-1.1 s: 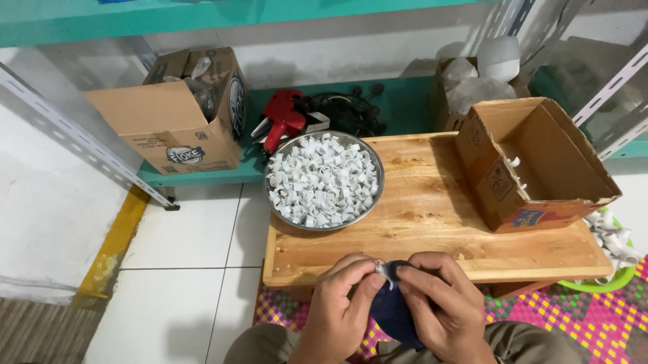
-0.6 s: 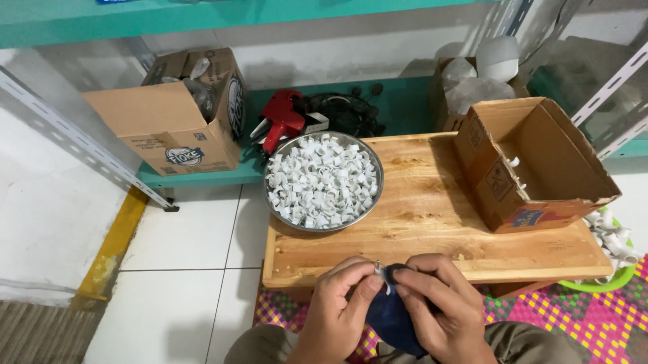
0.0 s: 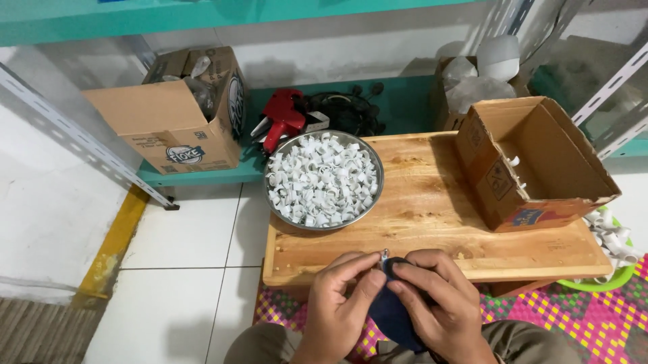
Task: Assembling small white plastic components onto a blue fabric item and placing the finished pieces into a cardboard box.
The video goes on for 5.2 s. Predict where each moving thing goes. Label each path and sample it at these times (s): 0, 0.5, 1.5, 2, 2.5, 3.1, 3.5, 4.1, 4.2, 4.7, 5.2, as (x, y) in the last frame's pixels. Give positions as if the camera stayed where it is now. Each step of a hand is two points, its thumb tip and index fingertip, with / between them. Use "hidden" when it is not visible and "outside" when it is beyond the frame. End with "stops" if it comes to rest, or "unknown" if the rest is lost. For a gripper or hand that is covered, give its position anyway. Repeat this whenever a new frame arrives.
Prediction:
dark blue fabric item: (395, 308) (387, 307) (389, 303) (390, 301) (389, 303) (386, 305) (385, 306) (379, 313) (380, 311) (380, 311) (381, 306)
left hand: (381, 278)/(383, 261) (375, 274)/(380, 254) (373, 274)/(378, 248) (376, 278)/(375, 253) (375, 276)/(377, 260) (376, 273)/(380, 260) (375, 273)/(378, 253) (379, 274)/(382, 254) (377, 273)/(379, 253) (376, 272)/(380, 253) (365, 262)/(378, 252)
right hand: (393, 286)/(395, 269) (387, 276)/(386, 264) (390, 270)/(394, 256) (387, 271)/(385, 253) (387, 274)/(391, 261) (395, 282)/(394, 266) (383, 288)/(388, 262) (381, 287)/(381, 266) (381, 283)/(383, 267) (381, 281)/(383, 266) (386, 286)/(385, 267)

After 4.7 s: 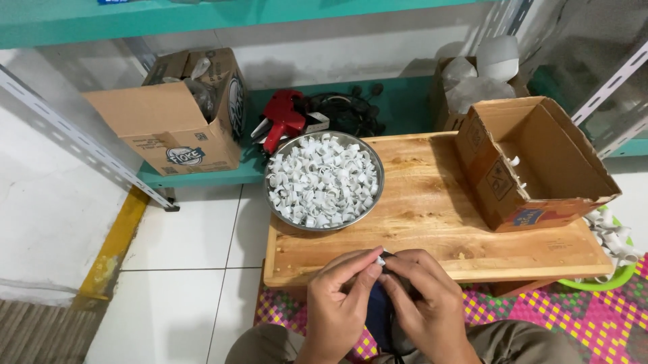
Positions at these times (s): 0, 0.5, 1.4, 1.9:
left hand: (378, 271)/(382, 252) (367, 261)/(380, 251) (383, 275)/(383, 254) (387, 283)/(384, 259)
right hand: (383, 281)/(385, 265) (387, 285)/(386, 266) (389, 286)/(387, 271) (405, 281)/(395, 277)

